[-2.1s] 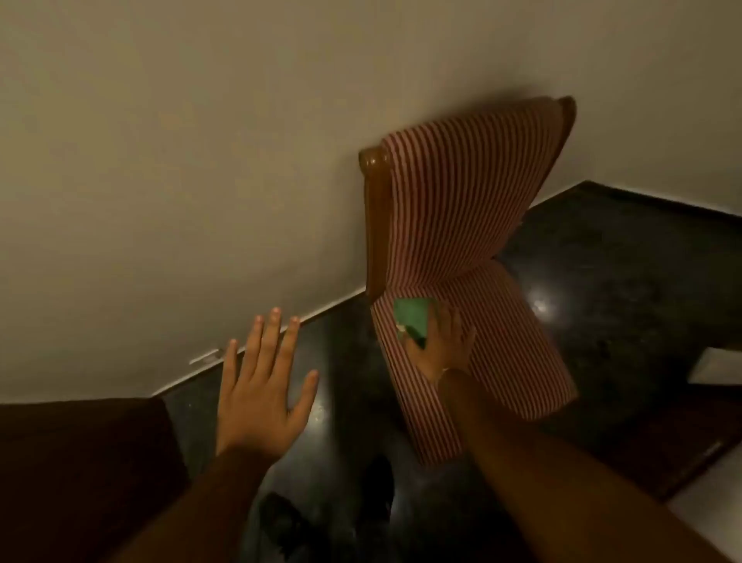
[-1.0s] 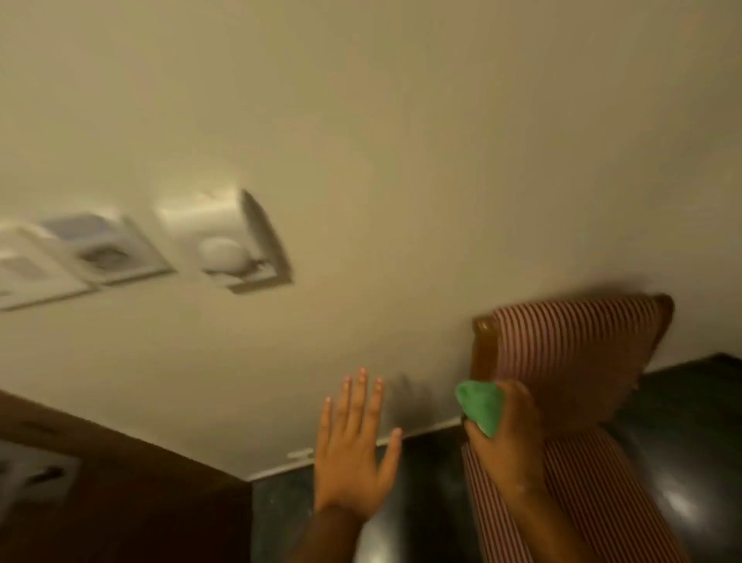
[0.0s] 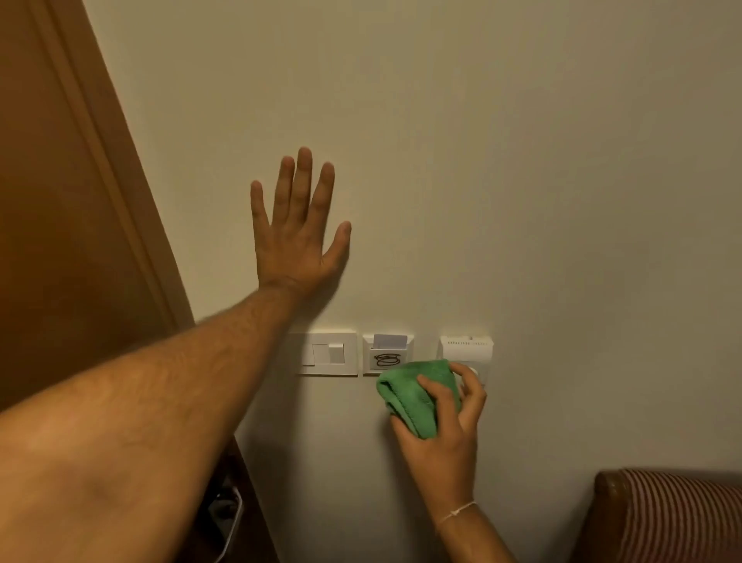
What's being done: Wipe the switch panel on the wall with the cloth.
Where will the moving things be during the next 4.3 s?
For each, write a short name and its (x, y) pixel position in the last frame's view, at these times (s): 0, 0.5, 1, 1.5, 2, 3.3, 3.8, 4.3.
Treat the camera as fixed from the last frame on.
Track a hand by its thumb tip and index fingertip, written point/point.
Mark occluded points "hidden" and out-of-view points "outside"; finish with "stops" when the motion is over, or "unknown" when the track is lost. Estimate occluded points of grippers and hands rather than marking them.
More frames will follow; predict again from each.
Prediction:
green cloth: (419, 395) (380, 386) (367, 384) (385, 383) (383, 382) (392, 379) (401, 379) (371, 383)
left hand: (341, 220)/(317, 160) (337, 221)/(318, 166) (335, 220)/(314, 171) (334, 220)/(313, 177) stops
right hand: (386, 416)/(413, 382) (359, 391)/(379, 374) (348, 391)/(368, 372) (372, 386)/(383, 370) (369, 386)/(380, 370) (378, 382)/(390, 367) (390, 383)/(400, 367) (361, 391)/(370, 370)

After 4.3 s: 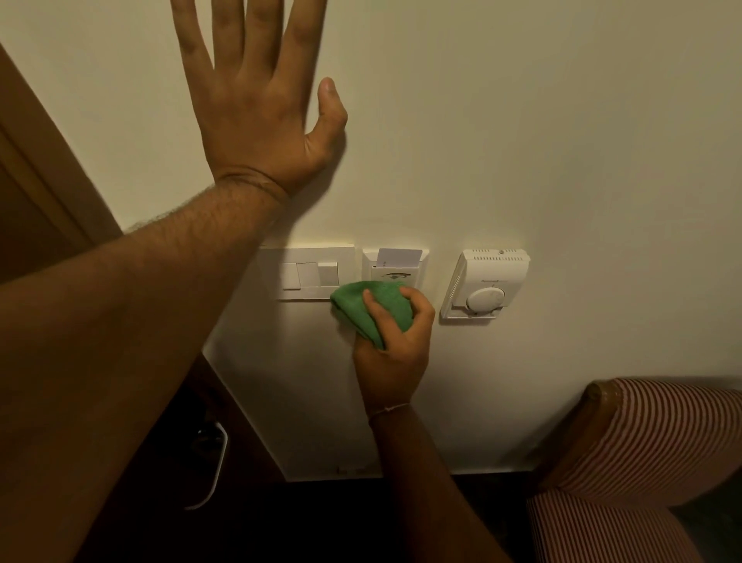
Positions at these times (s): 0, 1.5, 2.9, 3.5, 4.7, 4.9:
green cloth: (373, 309) (417, 302) (404, 292) (355, 293) (405, 302) (380, 301)
right hand: (361, 319)/(372, 294) (399, 304)/(418, 285) (387, 302)/(408, 278) (335, 310)/(353, 278) (383, 309)/(406, 284) (355, 314)/(375, 287)

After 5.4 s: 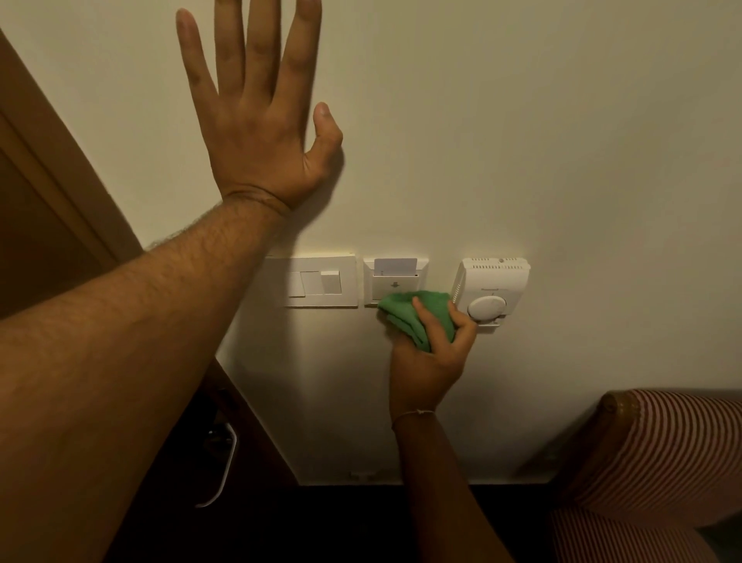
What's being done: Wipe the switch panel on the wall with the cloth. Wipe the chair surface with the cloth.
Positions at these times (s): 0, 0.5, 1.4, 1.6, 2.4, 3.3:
green cloth: (417, 317) (349, 316) outside outside (640, 546) (632, 552)
left hand: (315, 90)/outside (315, 90)/outside (532, 111)/outside (663, 281)/(700, 162) (606, 553)/(593, 499) (583, 524)/(571, 473)
right hand: (395, 320)/(421, 298) (340, 326)/(347, 304) outside outside (621, 553)/(631, 532) (587, 522)/(612, 494)

